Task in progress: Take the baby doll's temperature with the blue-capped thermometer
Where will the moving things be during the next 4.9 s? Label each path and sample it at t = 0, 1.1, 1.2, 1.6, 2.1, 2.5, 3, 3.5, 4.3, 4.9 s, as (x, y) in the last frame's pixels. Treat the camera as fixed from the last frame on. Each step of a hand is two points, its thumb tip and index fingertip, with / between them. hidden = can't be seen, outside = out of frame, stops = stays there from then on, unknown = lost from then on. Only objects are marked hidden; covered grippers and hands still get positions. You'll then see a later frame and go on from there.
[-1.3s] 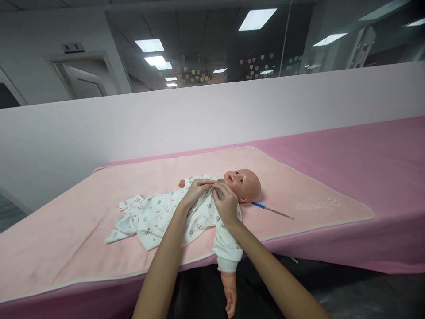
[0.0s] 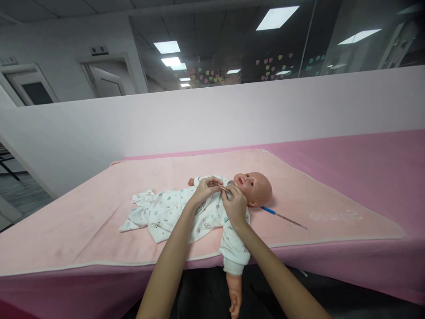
left hand: (222, 189)/(223, 185) (221, 190)/(228, 188) (221, 190)/(228, 189) (223, 189)/(227, 180) (215, 200)/(219, 186) (208, 194)/(211, 189) (208, 195)/(213, 190) (211, 200)/(212, 191) (210, 200)/(211, 198) (207, 208)/(205, 206)
right hand: (225, 191)/(222, 190) (228, 191)/(224, 188) (229, 191)/(225, 189) (226, 193)/(225, 189) (231, 189)/(228, 184) (213, 200)/(209, 196) (210, 196)/(206, 195) (215, 196)/(208, 194) stops

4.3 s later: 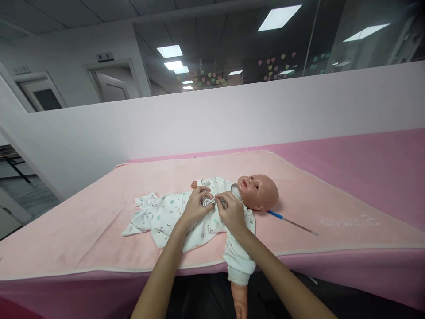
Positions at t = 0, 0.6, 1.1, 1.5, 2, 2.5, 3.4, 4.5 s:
left hand: (214, 203)/(214, 201) (210, 212)/(209, 209) (192, 214)/(196, 208) (186, 213)/(193, 214) (184, 215)/(191, 207) (194, 214)/(198, 212) (195, 219)/(202, 215) (202, 216)/(205, 210)
right hand: (220, 200)/(214, 199) (221, 199)/(214, 199) (221, 200)/(214, 199) (200, 216)/(194, 212) (204, 213)/(195, 207) (201, 213)/(196, 210) (206, 210)/(198, 210) (207, 207)/(202, 207)

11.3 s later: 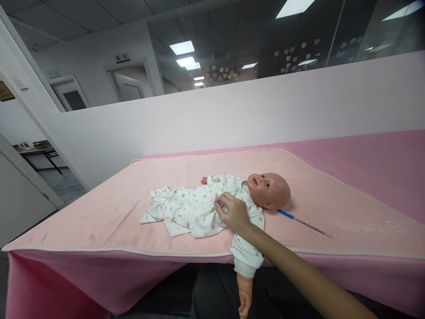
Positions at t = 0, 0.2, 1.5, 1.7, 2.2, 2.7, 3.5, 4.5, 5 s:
right hand: (218, 204)/(215, 206) (218, 203)/(215, 205) (303, 236)/(302, 226) (302, 235)/(300, 227) (302, 235)/(300, 228) (321, 232)/(319, 222) (319, 230)/(315, 228) stops

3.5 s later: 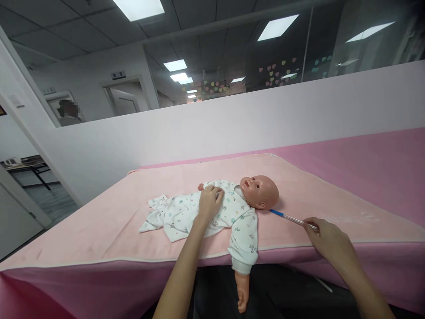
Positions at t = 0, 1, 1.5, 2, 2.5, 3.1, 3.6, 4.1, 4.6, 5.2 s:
blue-capped thermometer: (294, 220) (293, 220) (293, 220) (294, 220) (294, 222) (246, 188) (247, 188) (249, 192) (265, 170) (255, 176)
right hand: (306, 225)/(304, 224) (308, 226)/(306, 225) (308, 226)/(305, 225) (307, 227)/(306, 226) (306, 221)/(306, 226) (260, 174)/(279, 189) (263, 174)/(281, 188) (256, 176)/(275, 188) (258, 177)/(279, 190) (257, 176)/(279, 190)

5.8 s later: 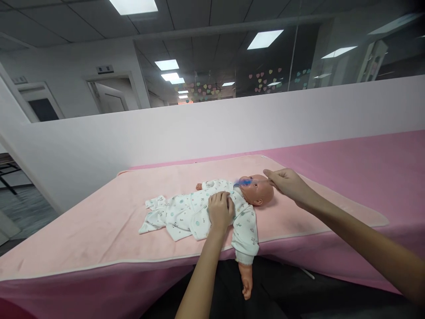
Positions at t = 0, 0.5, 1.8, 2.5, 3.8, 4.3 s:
blue-capped thermometer: (253, 181) (254, 197) hidden (276, 219) stops
left hand: (230, 199)/(231, 196) (230, 199)/(231, 196) (235, 196)/(233, 195) (233, 199)/(233, 196) (219, 200)/(221, 199) (217, 197)/(217, 194)
right hand: (262, 172)/(283, 184) (262, 177)/(280, 188) (251, 196)/(253, 202) (235, 198)/(230, 194) (237, 193)/(235, 190) (222, 199)/(217, 194)

